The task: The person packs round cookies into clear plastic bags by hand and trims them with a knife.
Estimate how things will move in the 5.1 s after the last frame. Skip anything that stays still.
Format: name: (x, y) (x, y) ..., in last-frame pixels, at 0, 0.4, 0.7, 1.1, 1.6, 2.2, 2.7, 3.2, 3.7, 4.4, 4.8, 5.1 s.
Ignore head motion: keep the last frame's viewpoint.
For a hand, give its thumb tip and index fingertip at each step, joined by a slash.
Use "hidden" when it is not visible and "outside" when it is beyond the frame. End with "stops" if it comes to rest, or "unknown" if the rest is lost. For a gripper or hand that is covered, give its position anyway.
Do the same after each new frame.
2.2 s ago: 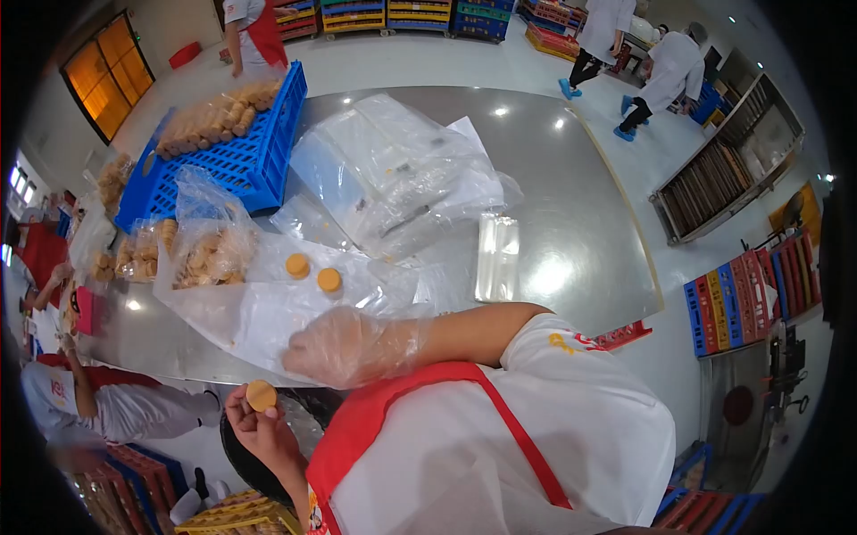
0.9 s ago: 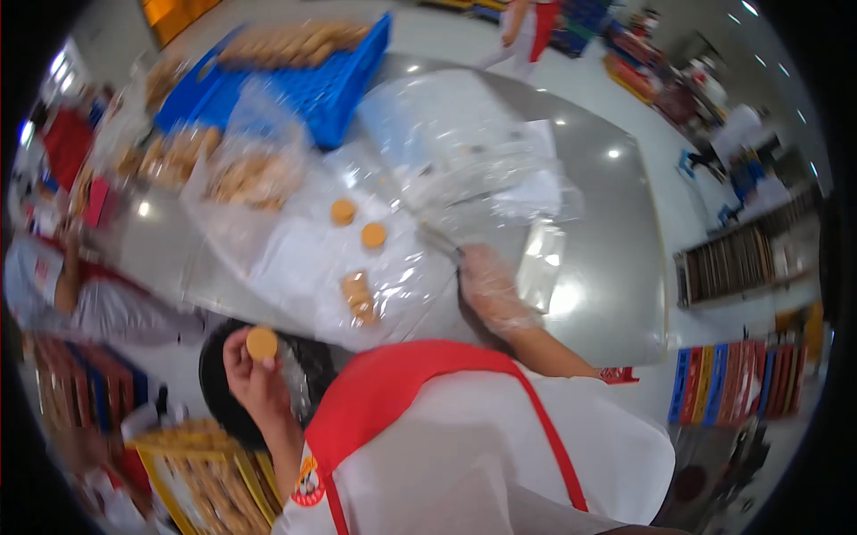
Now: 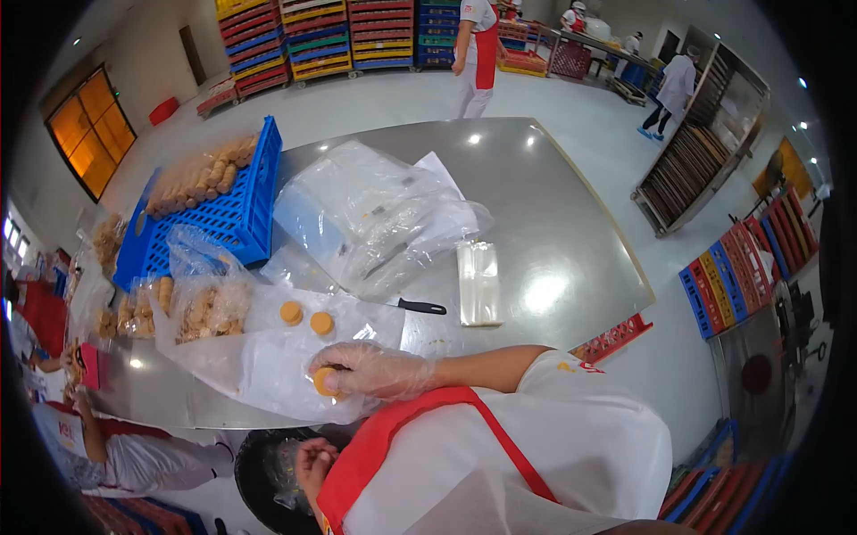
clear bag with stacked cookies: (327, 366) (327, 366) (327, 366) (327, 366) hidden hidden hidden (317, 383) (241, 437) (239, 438) (240, 445) (239, 454)
single round cookie: (325, 381) (327, 388) (333, 391) (335, 393) (330, 389) (323, 392) (329, 379) (364, 295) (282, 305) (277, 314) (282, 313) hidden
short stack of round cookies: (291, 313) (291, 313) (291, 313) (291, 313) (291, 313) (291, 313) (291, 313) (291, 313) (291, 313) (283, 316) (287, 314) (265, 315)
left hand: (329, 453)/(321, 441) (348, 443)/(345, 437) (345, 440)/(341, 434) (338, 441)/(334, 435) (331, 442)/(326, 435) (305, 416)/(264, 388) (351, 399)/(313, 361) (339, 410)/(298, 372) (257, 463)/(232, 434) (246, 466)/(236, 436) (242, 475)/(235, 430) (242, 484)/(234, 438)
right hand: (328, 383)/(315, 372) (335, 391)/(318, 378) (342, 393)/(324, 382) (344, 394)/(327, 386) (337, 391)/(317, 380) (329, 395)/(316, 383) (331, 377)/(317, 373) (368, 298)/(359, 280) (283, 298)/(278, 297) (281, 323)/(280, 307) (285, 320)/(272, 299) (264, 334)/(257, 320)

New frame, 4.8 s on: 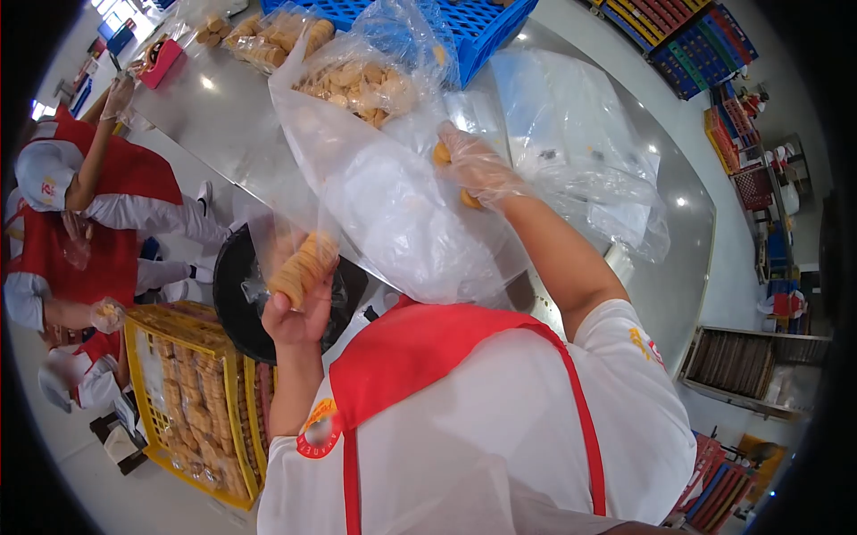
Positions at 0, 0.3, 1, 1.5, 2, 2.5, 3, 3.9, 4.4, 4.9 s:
clear bag with stacked cookies: (303, 266) (293, 285) (327, 305) (359, 308) (379, 337) (364, 356) (347, 359) (348, 325) (357, 361) (361, 351)
short stack of round cookies: (442, 155) (439, 144) (430, 164) (413, 264) (402, 298) (368, 340) (339, 339) (360, 304) (384, 318) (398, 330)
short stack of round cookies: (470, 198) (470, 198) (470, 198) (470, 198) (470, 198) (470, 198) (471, 195) (469, 242) (424, 304) (410, 290)
left hand: (271, 298)/(297, 232) (265, 311)/(290, 243) (357, 317)/(308, 252) (371, 325)/(331, 250) (385, 328)/(338, 256) (331, 346)/(319, 229) (294, 338)/(309, 230) (323, 306)/(312, 225) (354, 328)/(322, 230) (375, 336)/(329, 237)
right hand: (442, 161)/(442, 130) (429, 163)/(429, 142) (427, 190)/(436, 135) (428, 295)/(402, 240) (437, 325)/(406, 273) (485, 319)/(476, 302) (468, 204)/(476, 188) (466, 303)/(460, 214) (437, 330)/(417, 297) (423, 320)/(409, 289)

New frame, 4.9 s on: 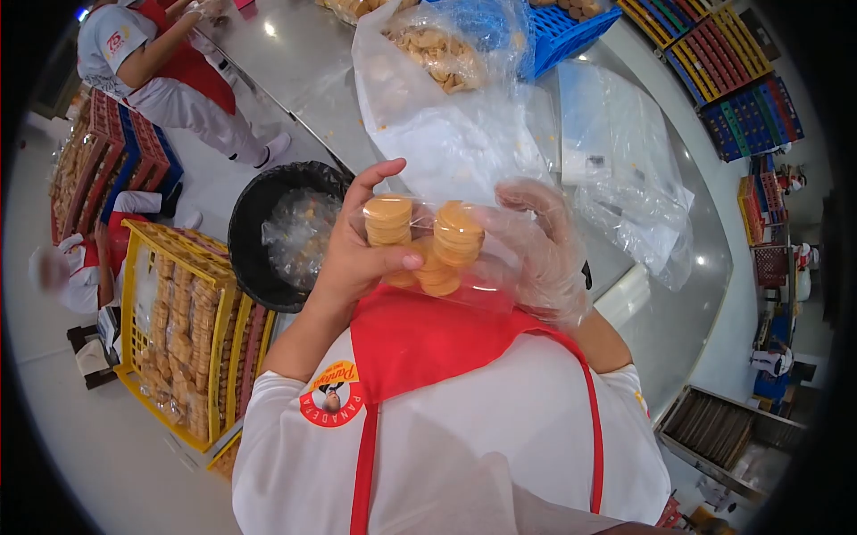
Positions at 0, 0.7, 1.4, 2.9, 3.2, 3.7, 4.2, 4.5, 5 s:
clear bag with stacked cookies: (426, 245) (423, 227) (426, 268) (453, 244) (441, 254) (436, 276) (425, 324) (434, 331) (563, 358)
short stack of round cookies: (458, 233) (447, 218) hidden hidden hidden hidden hidden hidden hidden
left hand: (419, 263)/(393, 161) (440, 263)/(401, 170) (419, 276)/(431, 224) (354, 298)/(423, 172) (434, 292)/(426, 222) (423, 299)/(428, 232) (362, 281)/(389, 233) (403, 310)/(418, 261) (527, 440)/(478, 246)
right hand: (467, 261)/(472, 216) (493, 254)/(467, 225) (493, 239)/(460, 232) (572, 233)/(516, 208) (527, 282)/(498, 246) (511, 251)/(482, 240) (519, 271)/(482, 262) (503, 349)/(491, 332) (628, 326)/(586, 346)

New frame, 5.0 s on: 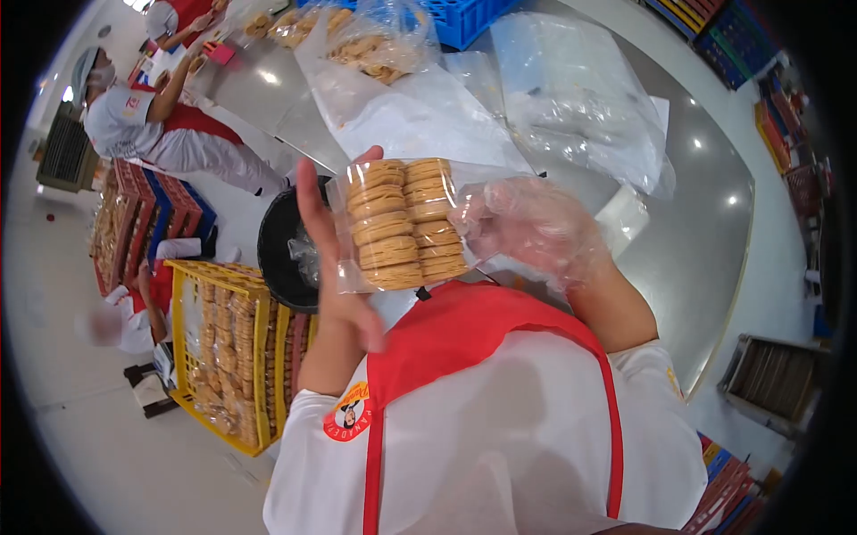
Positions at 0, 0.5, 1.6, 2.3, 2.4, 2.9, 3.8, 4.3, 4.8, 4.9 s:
clear bag with stacked cookies: (406, 223) (440, 286) (473, 323) (473, 318) (468, 317) (409, 341) (485, 243) (493, 255) (481, 268) (478, 272)
left hand: (378, 307)/(307, 151) (502, 338)/(292, 237) (323, 355)/(431, 252) (318, 321)/(451, 263) (308, 318)/(449, 262) (252, 367)/(351, 274) unknown
right hand: (491, 186)/(460, 222) (578, 217)/(565, 207) (528, 286)/(502, 260) (521, 289)/(509, 290) (521, 289)/(512, 294) (547, 193)/(539, 205) (544, 237)/(544, 246) (547, 250)/(544, 254) (537, 258)/(532, 265) (532, 261)/(531, 267)

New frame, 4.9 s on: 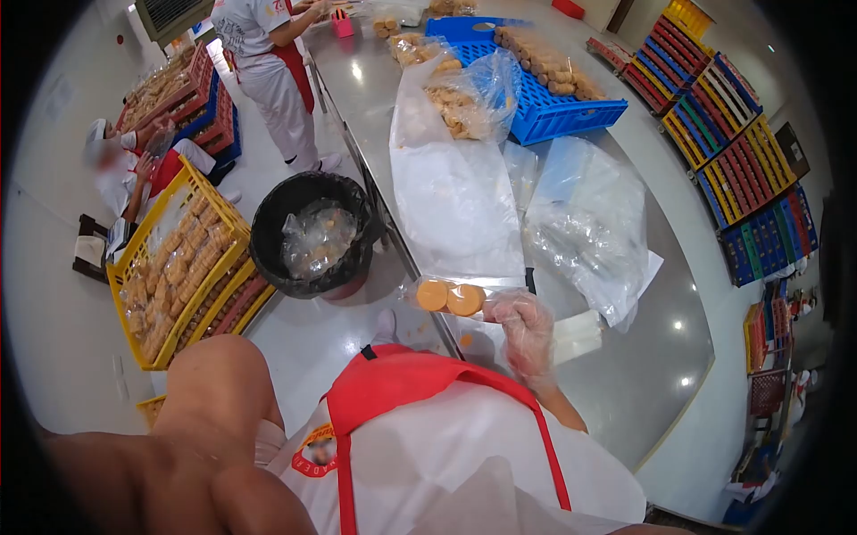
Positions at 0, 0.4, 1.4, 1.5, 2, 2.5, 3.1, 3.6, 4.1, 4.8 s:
clear bag with stacked cookies: (450, 297) (496, 341) outside outside outside outside outside (187, 457) (170, 436) (205, 440)
right hand: (495, 308)/(491, 314) (528, 377)/(522, 377) outside outside outside outside outside (166, 439)/(179, 430) (164, 434)/(170, 435) (210, 437)/(211, 439)

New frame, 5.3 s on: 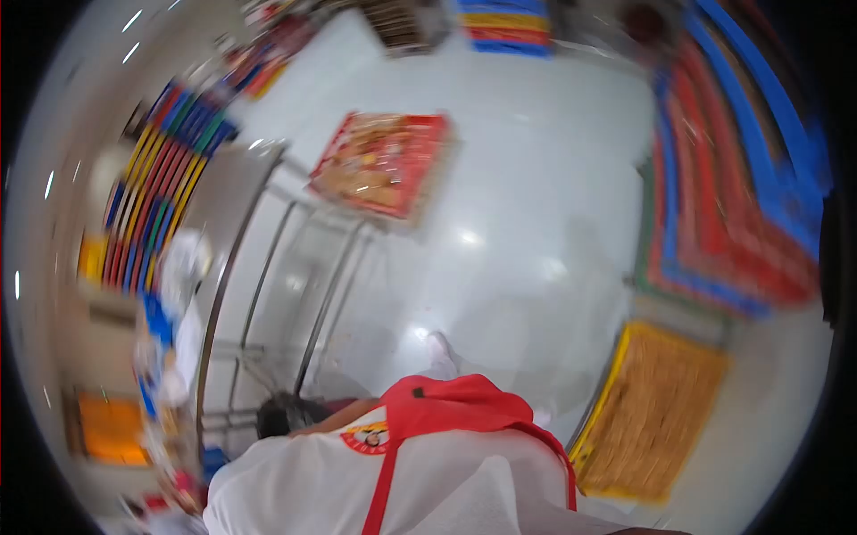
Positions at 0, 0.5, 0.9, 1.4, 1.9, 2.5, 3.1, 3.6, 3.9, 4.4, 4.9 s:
larger clear pack of cookies: hidden hidden hidden (153, 403) (153, 403) (153, 403) (153, 403) (153, 403) (153, 403) (162, 404) (133, 385)
left hand: (397, 393)/(391, 391) (311, 352)/(317, 356) (324, 340)/(330, 349) (288, 362)/(294, 366) (185, 405)/(183, 406) (182, 389)/(175, 397) (179, 387)/(173, 395) (180, 387)/(174, 395) (177, 396)/(174, 404) (162, 418)/(161, 415) (130, 396)/(130, 395)
right hand: (542, 454)/(542, 453) (423, 253)/(429, 255) (294, 189)/(300, 190) (186, 262)/(189, 264) (196, 270)/(199, 267) (187, 289)/(190, 286) (184, 286)/(188, 285) (178, 289)/(182, 289) (170, 313)/(173, 313) (172, 321)/(174, 321) (168, 324)/(170, 325)

